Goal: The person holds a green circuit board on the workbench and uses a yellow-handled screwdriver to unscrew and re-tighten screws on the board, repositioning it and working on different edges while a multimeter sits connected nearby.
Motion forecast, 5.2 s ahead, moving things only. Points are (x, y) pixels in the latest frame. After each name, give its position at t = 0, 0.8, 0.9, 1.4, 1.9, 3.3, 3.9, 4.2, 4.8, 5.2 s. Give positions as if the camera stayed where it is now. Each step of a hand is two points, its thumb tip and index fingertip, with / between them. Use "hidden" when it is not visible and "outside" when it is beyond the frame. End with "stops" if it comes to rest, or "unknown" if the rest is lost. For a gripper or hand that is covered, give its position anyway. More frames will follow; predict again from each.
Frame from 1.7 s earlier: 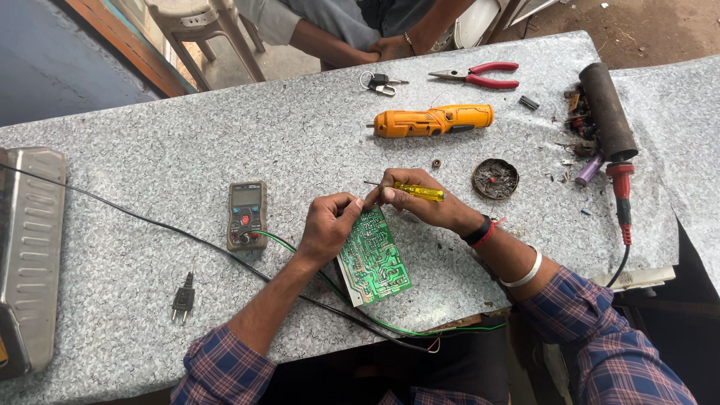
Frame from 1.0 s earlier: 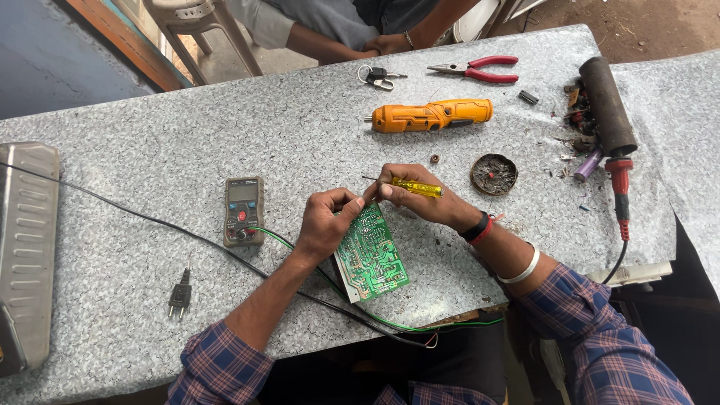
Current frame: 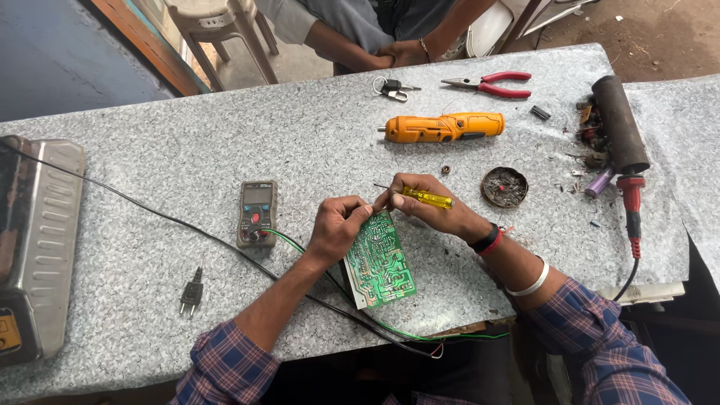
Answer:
yellow-handled screwdriver: (420, 196) (420, 196) (418, 196) (419, 195) (457, 194) (446, 195) (425, 206) (425, 204) (434, 182) (435, 180)
left hand: (368, 207)/(369, 223) (367, 208)/(366, 222) (368, 207)/(368, 222) (367, 209)/(372, 219) (366, 211)/(378, 207) (369, 207)/(378, 209) (370, 206)/(377, 211) (370, 206)/(375, 213) (370, 207)/(376, 211) (352, 194)/(378, 211)
right hand: (395, 202)/(400, 207) (395, 200)/(399, 207) (394, 202)/(399, 207) (393, 200)/(395, 206) (454, 183)/(479, 117) (433, 187)/(426, 127) (395, 205)/(374, 195) (396, 200)/(375, 195) (417, 162)/(383, 188) (421, 159)/(387, 189)

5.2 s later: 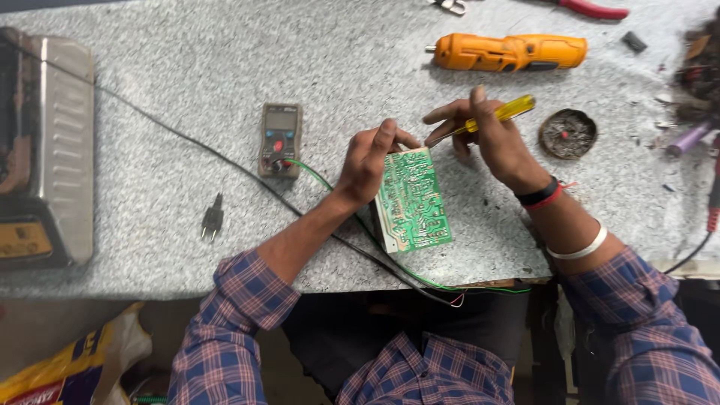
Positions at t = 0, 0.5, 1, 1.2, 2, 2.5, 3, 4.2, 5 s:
right hand: (479, 89)/(429, 123) (466, 96)/(425, 124) (459, 104)/(426, 123) (457, 104)/(425, 123) (455, 109)/(422, 131) stops

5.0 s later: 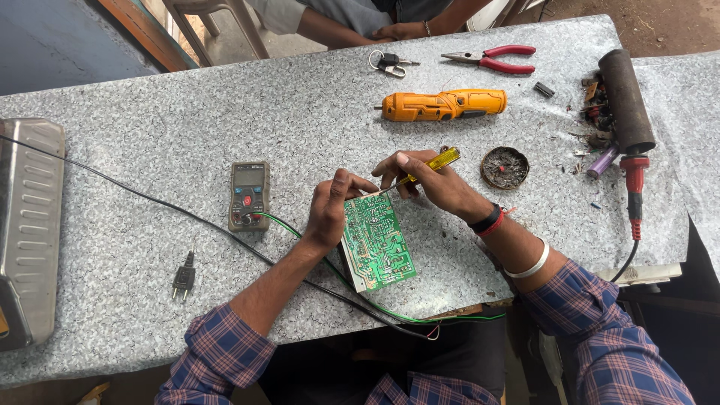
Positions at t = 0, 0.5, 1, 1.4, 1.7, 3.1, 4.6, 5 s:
yellow-handled screwdriver: (428, 166) (467, 157) (414, 187) (419, 185) (418, 184) (419, 184) (428, 178) (419, 184)
left hand: (339, 173)/(373, 193) (352, 177)/(371, 184) (376, 195)/(379, 191) stops
right hand: (400, 155)/(379, 176) (464, 139)/(461, 84) (381, 187)/(394, 201) (395, 190)/(398, 199) (394, 187)/(399, 199) (389, 184)/(391, 194) (391, 180)/(377, 161) (386, 186)/(380, 180)

